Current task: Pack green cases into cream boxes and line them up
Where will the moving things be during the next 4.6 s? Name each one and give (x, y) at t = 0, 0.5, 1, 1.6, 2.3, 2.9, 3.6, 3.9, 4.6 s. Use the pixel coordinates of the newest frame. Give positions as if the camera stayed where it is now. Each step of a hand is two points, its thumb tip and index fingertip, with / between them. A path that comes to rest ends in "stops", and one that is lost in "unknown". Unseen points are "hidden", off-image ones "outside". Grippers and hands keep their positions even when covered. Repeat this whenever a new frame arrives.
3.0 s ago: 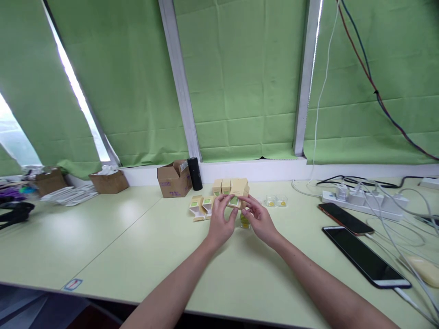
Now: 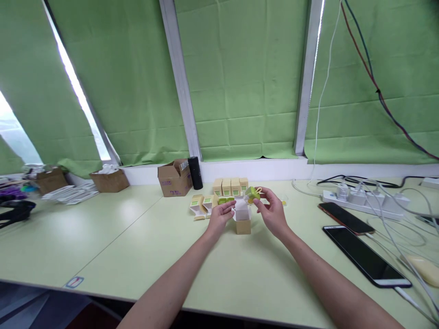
green case with clear cover: (252, 195) (246, 200) (243, 211) (241, 217) (242, 219) (243, 218) (243, 218) (243, 218) hidden
right hand: (253, 198)/(254, 190) (249, 207)/(247, 197) (247, 215)/(243, 206) (246, 212)/(243, 215) (245, 213)/(242, 216) (258, 205)/(253, 201) (251, 210)/(250, 203) (249, 210)/(250, 204) (247, 212)/(249, 205)

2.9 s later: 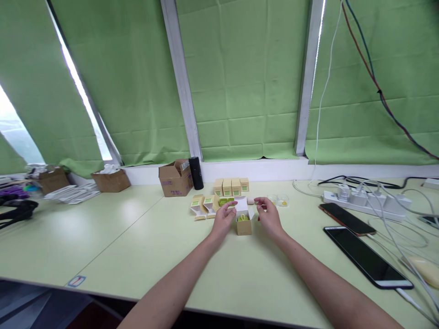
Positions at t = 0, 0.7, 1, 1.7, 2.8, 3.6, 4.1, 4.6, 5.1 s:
left hand: (239, 209)/(238, 204) (243, 213)/(234, 203) (243, 213)/(233, 206) (243, 213)/(235, 203) (236, 211)/(237, 211) (240, 215)/(239, 211) (239, 219)/(241, 210) (236, 213)/(236, 205) (232, 214)/(233, 205)
right hand: (258, 205)/(254, 201) (251, 210)/(251, 203) (250, 210)/(250, 204) (248, 212)/(249, 205) (249, 215)/(247, 214) (251, 221)/(249, 222) (252, 224)/(249, 224) (254, 215)/(253, 207) (261, 217)/(259, 211)

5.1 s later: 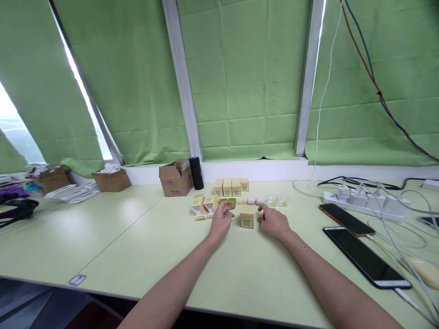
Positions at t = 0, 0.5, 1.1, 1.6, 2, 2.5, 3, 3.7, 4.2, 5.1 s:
cream cardboard box: (247, 217) (247, 216) (253, 184) (249, 190) (247, 189) stops
green case shell: (233, 201) (233, 201) (233, 201) (233, 201) (233, 201) (233, 201) (233, 201) (233, 201) (233, 201) (244, 206)
left hand: (232, 214)/(233, 205) (229, 219)/(234, 216) (229, 219)/(235, 216) (231, 219)/(237, 216) (232, 219)/(238, 217) (233, 221)/(239, 218) (235, 222)/(241, 220) (230, 214)/(235, 213) (230, 205)/(230, 205) (233, 215)/(238, 217)
right hand: (262, 217)/(259, 211) (251, 226)/(251, 206) (255, 187)/(259, 179) (255, 192)/(254, 189) (251, 199)/(248, 194) (251, 200)/(248, 192) (251, 199)/(246, 192) (251, 224)/(247, 221) (251, 223)/(247, 221) (250, 216)/(247, 200)

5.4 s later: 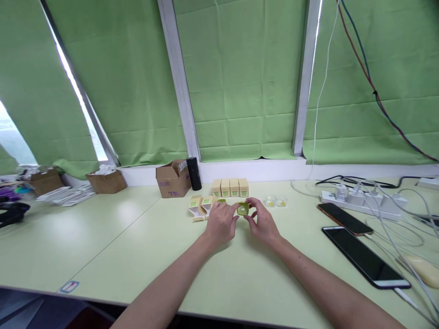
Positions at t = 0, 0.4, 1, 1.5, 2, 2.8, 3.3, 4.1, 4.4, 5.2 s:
green case shell: (242, 208) (242, 209) (240, 208) (241, 214) (232, 207) (230, 204) (234, 206) (240, 212) (241, 212) (243, 217)
small yellow ring pin: (242, 202) (242, 202) (242, 202) (242, 202) (242, 202) (242, 211) (242, 218) (248, 213) (248, 211) hidden
left hand: (235, 216)/(240, 208) (236, 214)/(240, 205) (235, 208)/(236, 210) (230, 215)/(245, 206) (230, 213)/(234, 201) (231, 212)/(228, 199) (235, 215)/(233, 201) (240, 221)/(239, 206) (240, 221)/(241, 207) (244, 224)/(247, 210)
right hand: (247, 215)/(245, 201) (248, 214)/(245, 201) (246, 215)/(241, 201) (244, 219)/(242, 208) (252, 215)/(246, 209) (247, 210)/(242, 209) (245, 216)/(240, 214) (249, 208)/(250, 208) (247, 212)/(249, 210) (252, 214)/(248, 218)

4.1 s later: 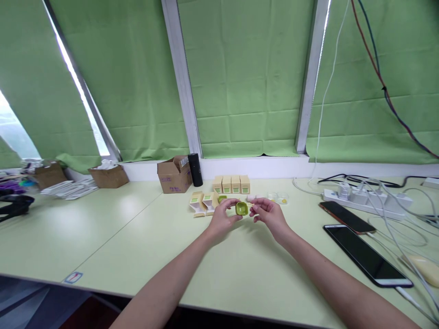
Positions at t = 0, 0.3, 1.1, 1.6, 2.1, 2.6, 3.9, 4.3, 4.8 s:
left hand: (241, 217)/(241, 202) (242, 217)/(242, 203) (245, 220)/(249, 206) (246, 221)/(249, 206) (245, 220)/(248, 205) (246, 219)/(245, 201) (241, 211)/(241, 217) stops
right hand: (251, 204)/(252, 204) (248, 209)/(250, 206) (254, 210)/(249, 214) (255, 211)/(250, 215) (253, 212)/(248, 214) (254, 215)/(243, 201) (251, 216)/(245, 206) stops

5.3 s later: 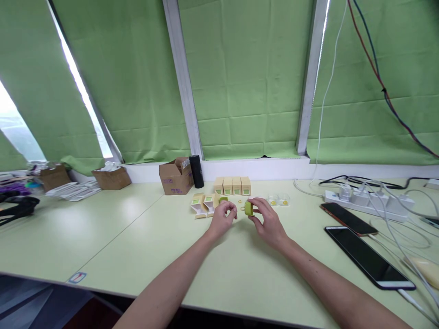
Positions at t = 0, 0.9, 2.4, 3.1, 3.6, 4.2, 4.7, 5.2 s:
green case shell: (248, 208) (246, 210) (246, 213) (236, 202) (232, 200) (234, 200) (237, 203) (241, 207)
small white insert: hidden hidden (261, 199) (260, 199) (258, 195) (253, 202) (252, 205) (249, 207)
left hand: (236, 208)/(236, 216) (244, 217)/(245, 205) (245, 217)/(249, 208) (240, 208)/(237, 196) (238, 207)/(232, 195) (237, 207)/(233, 194) (239, 211)/(238, 197) (242, 215)/(242, 201)
right hand: (253, 215)/(247, 201) (255, 215)/(244, 210) (250, 205)/(251, 212) (263, 201)/(260, 198) (259, 195)/(257, 193) (255, 202)/(253, 198) (249, 208)/(251, 199) (247, 207)/(246, 203)

